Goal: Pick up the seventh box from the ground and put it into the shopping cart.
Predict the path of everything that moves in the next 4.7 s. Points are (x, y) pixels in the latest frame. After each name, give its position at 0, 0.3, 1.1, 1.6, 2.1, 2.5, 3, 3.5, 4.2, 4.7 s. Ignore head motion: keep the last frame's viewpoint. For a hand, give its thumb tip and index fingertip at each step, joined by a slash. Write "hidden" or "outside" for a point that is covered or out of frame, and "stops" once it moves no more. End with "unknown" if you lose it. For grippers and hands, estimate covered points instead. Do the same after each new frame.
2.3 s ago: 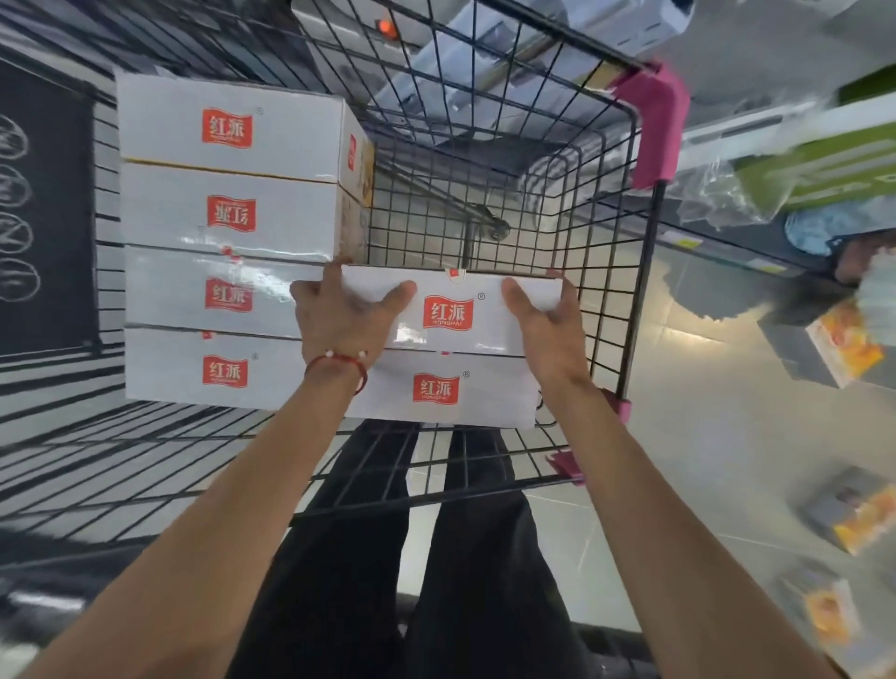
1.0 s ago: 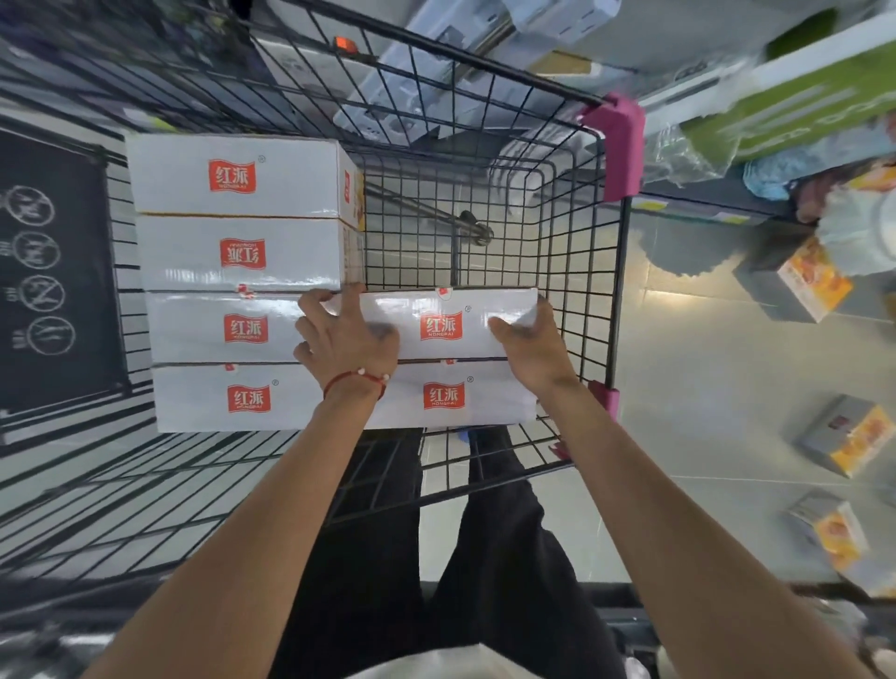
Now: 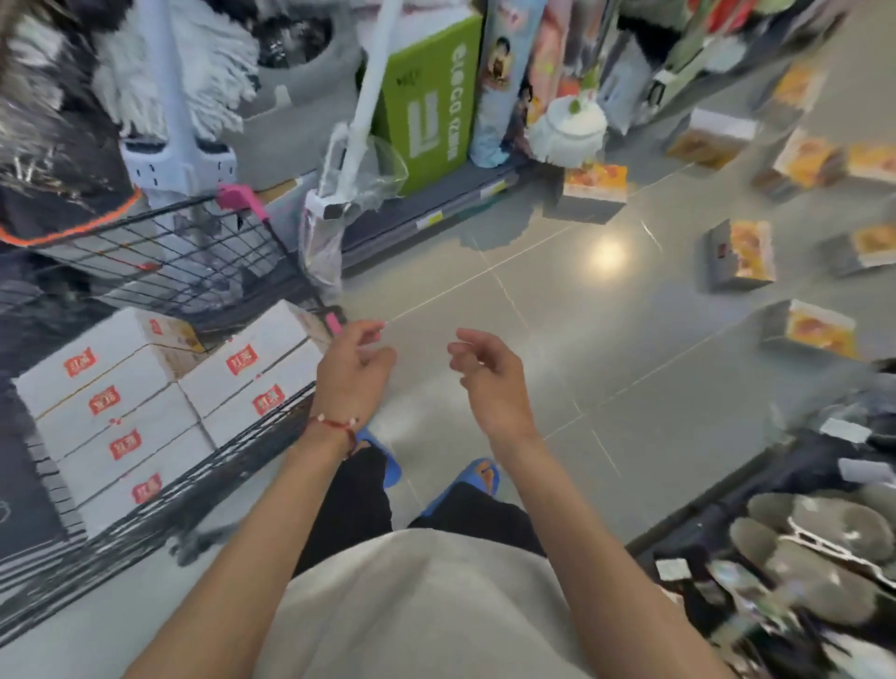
white and orange snack box: (591, 190) (591, 190) (591, 190) (591, 190) (591, 190) (591, 190) (589, 190) (585, 198) (664, 174) (701, 90)
left hand: (388, 349)/(386, 322) (544, 327)/(550, 303) (704, 133)/(709, 128) (752, 75)/(746, 77) (718, 80)/(717, 79) (646, 142)/(634, 145) (597, 177)/(575, 177) (590, 171)/(571, 179) (665, 125)/(653, 144) (705, 21)/(683, 33)
right hand: (452, 352)/(449, 333) (612, 363)/(605, 344) (761, 173)/(756, 170) (817, 97)/(806, 98) (780, 82)/(768, 87) (697, 136)/(689, 140) (639, 182)/(636, 186) (619, 172)/(619, 181) (716, 123)/(710, 152) (777, 32)/(783, 50)

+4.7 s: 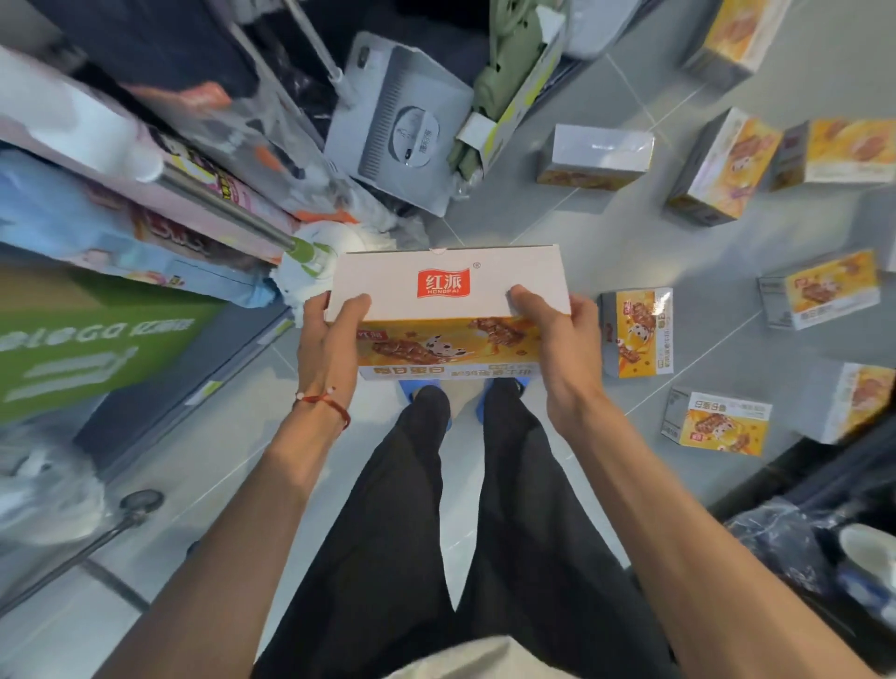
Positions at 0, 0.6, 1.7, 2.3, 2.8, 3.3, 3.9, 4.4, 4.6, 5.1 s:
white and orange snack box: (448, 311) (369, 436) outside outside outside outside outside outside outside outside
left hand: (367, 297)/(352, 291) (232, 494)/(221, 449) outside outside outside outside outside outside outside outside
right hand: (513, 295)/(544, 297) (487, 412)/(493, 341) outside outside outside outside outside outside outside outside

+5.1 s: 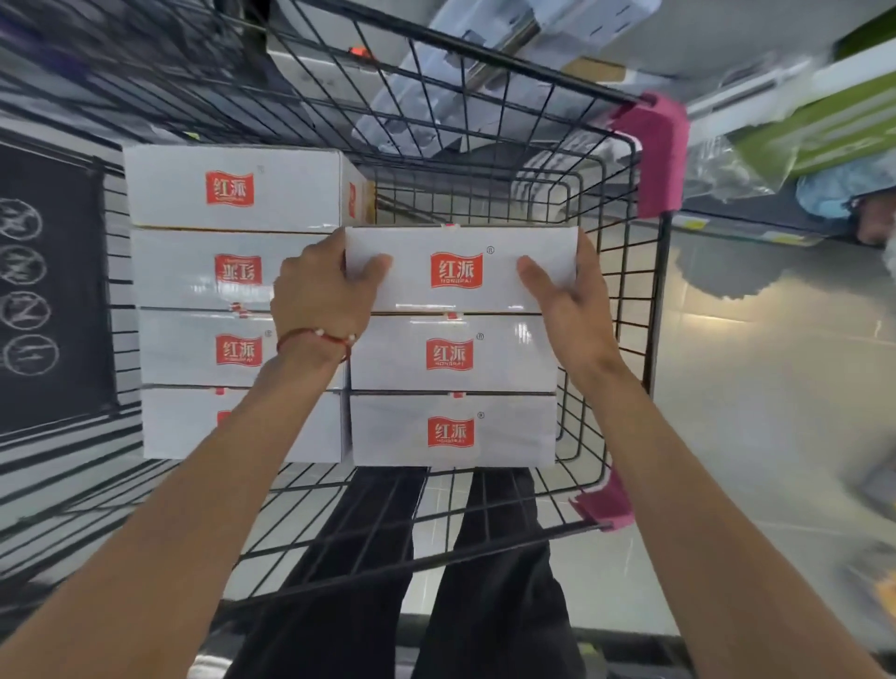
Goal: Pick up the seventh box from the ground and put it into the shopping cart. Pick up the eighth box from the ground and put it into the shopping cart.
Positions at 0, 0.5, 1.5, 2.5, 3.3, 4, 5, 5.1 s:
white and orange snack box: (459, 270) (447, 261) (453, 276) outside hidden hidden hidden hidden
left hand: (390, 247)/(356, 248) (388, 291)/(361, 232) (427, 279)/(395, 231) outside outside outside outside outside
right hand: (523, 262)/(556, 227) (505, 280)/(549, 238) (519, 302)/(542, 271) outside outside outside outside outside

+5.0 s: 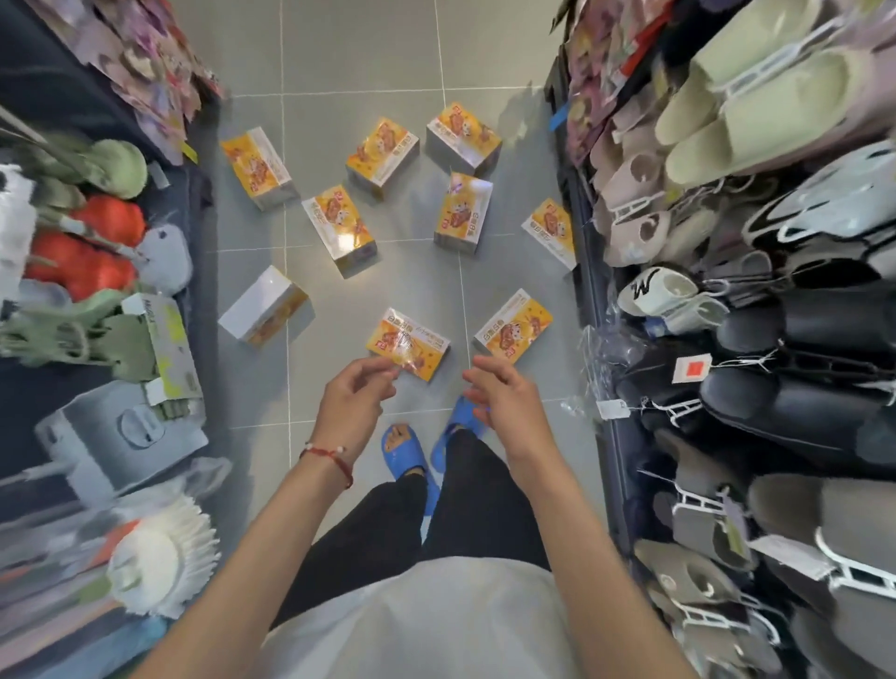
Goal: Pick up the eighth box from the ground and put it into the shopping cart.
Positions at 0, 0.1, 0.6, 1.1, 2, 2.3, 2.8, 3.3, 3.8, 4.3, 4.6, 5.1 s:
white and orange snack box: (409, 343) (409, 343) (409, 343) (409, 343) (409, 349) (404, 340) (413, 326) (384, 276) (326, 223) (350, 304) (328, 410) outside
left hand: (389, 373)/(397, 364) (393, 353)/(402, 348) (388, 306)/(392, 303) (383, 319)/(380, 320) (399, 324)/(391, 321) (395, 308)/(385, 311) (394, 280)/(388, 288) (332, 235)/(336, 227) (239, 184)/(255, 185) (254, 311)/(281, 306) (231, 475)/(199, 456) outside
right hand: (472, 373)/(467, 361) (468, 351)/(463, 342) (450, 311)/(442, 306) (435, 336)/(431, 339) (435, 332)/(433, 344) (433, 322)/(441, 335) (452, 303)/(468, 316) (439, 250)/(458, 259) (381, 198)/(398, 187) (406, 246)/(394, 255) (359, 342)/(350, 334) outside

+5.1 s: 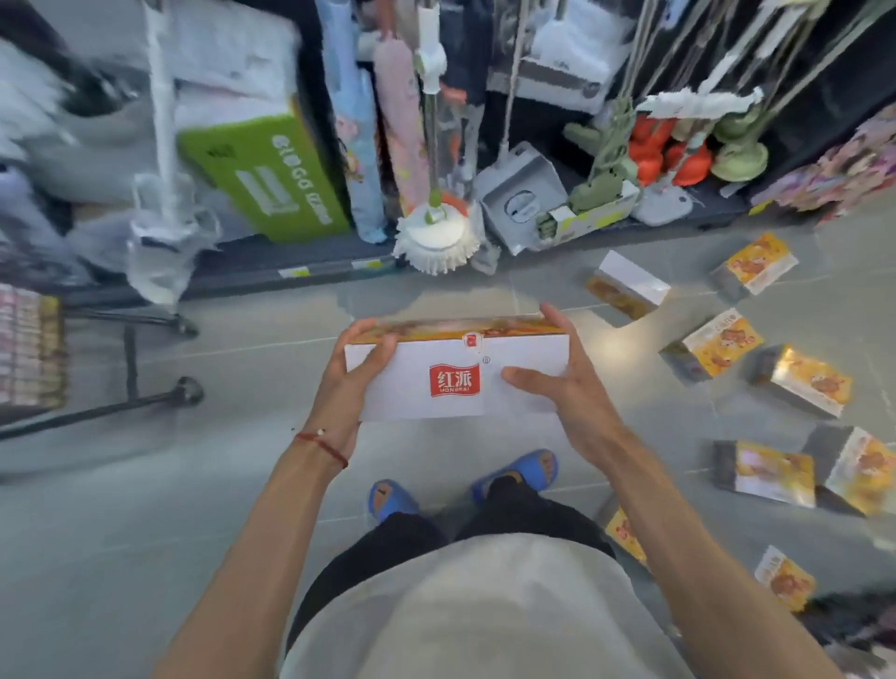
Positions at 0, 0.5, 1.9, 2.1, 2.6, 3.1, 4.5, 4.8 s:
white and orange snack box: (456, 370) (161, 463) outside outside outside outside outside outside
left hand: (397, 339)/(384, 322) (95, 489)/(41, 458) outside outside outside outside outside outside
right hand: (500, 374)/(537, 307) (200, 448)/(226, 364) outside outside outside outside outside outside

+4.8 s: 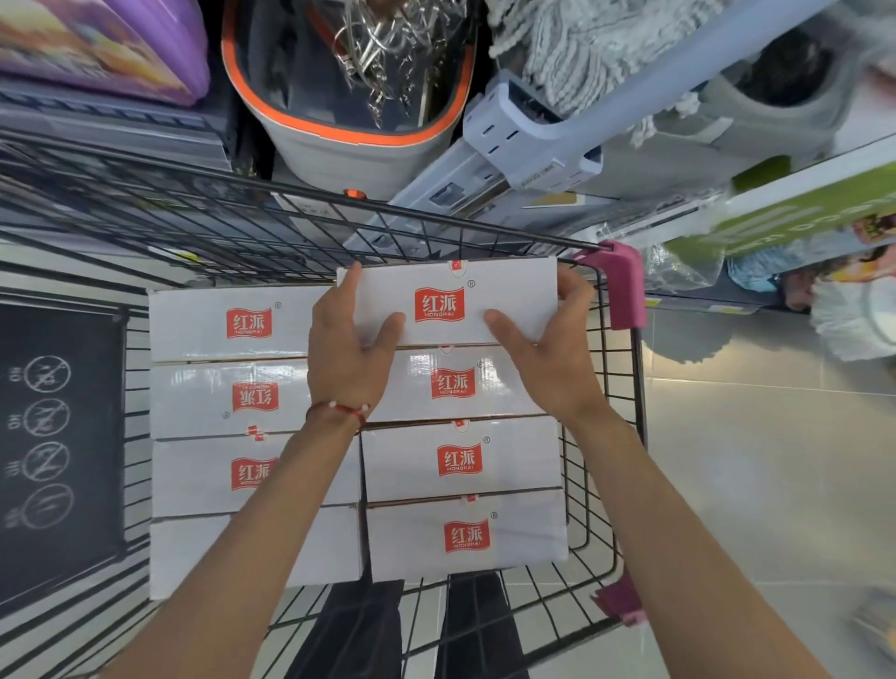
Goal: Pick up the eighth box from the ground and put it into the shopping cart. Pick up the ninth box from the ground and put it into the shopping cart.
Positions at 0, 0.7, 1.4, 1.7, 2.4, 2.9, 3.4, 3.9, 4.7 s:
left hand: (399, 311)/(352, 265) (411, 344)/(384, 297) (471, 330)/(454, 281) (469, 329)/(456, 280) (637, 529)/(633, 461) outside outside outside outside
right hand: (489, 312)/(547, 271) (496, 316)/(539, 279) (543, 319)/(533, 307) (542, 315)/(536, 306) (748, 564)/(753, 537) outside outside outside outside

